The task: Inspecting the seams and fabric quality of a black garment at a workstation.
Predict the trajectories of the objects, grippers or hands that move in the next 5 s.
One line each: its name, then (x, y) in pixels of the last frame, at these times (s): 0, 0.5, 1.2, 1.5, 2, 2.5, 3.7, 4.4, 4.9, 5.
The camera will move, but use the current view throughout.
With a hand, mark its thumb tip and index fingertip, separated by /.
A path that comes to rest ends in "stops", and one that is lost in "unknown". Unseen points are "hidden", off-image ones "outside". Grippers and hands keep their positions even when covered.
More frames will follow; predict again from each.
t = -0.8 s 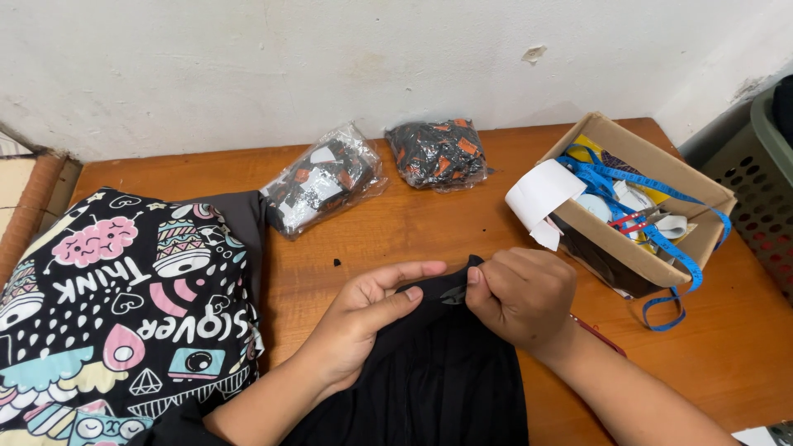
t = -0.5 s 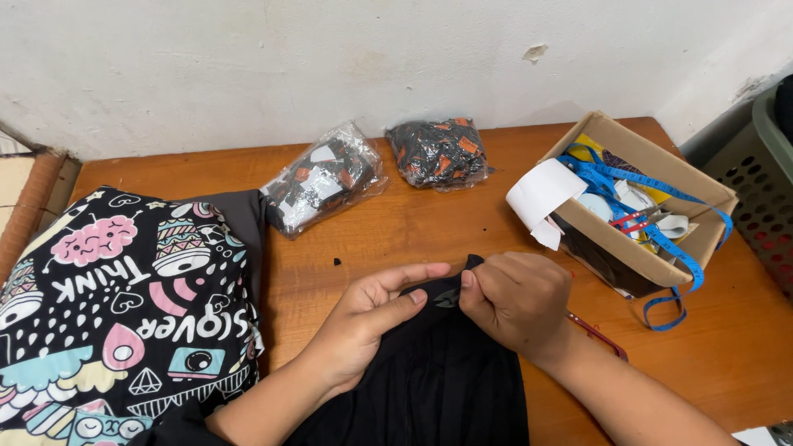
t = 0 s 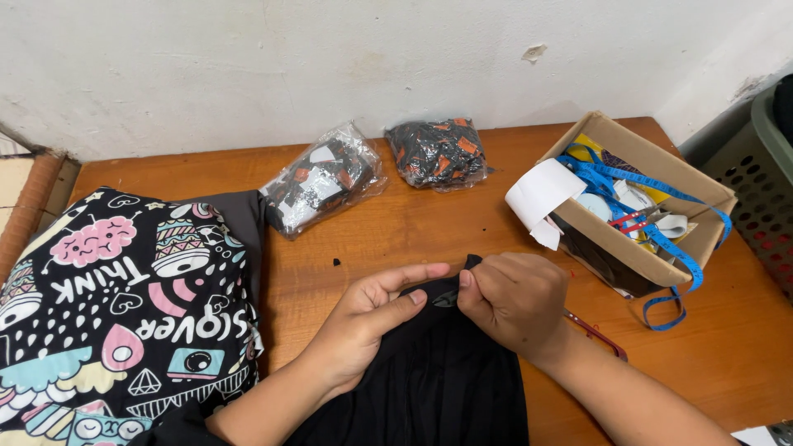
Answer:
right hand: (469, 270)/(485, 297) (463, 268)/(488, 298) (458, 273)/(482, 300) (461, 271)/(487, 302) (457, 275)/(482, 301) (457, 270)/(486, 303) (452, 275)/(480, 306) (451, 276)/(478, 306) (447, 278)/(475, 305) (444, 280)/(470, 305)

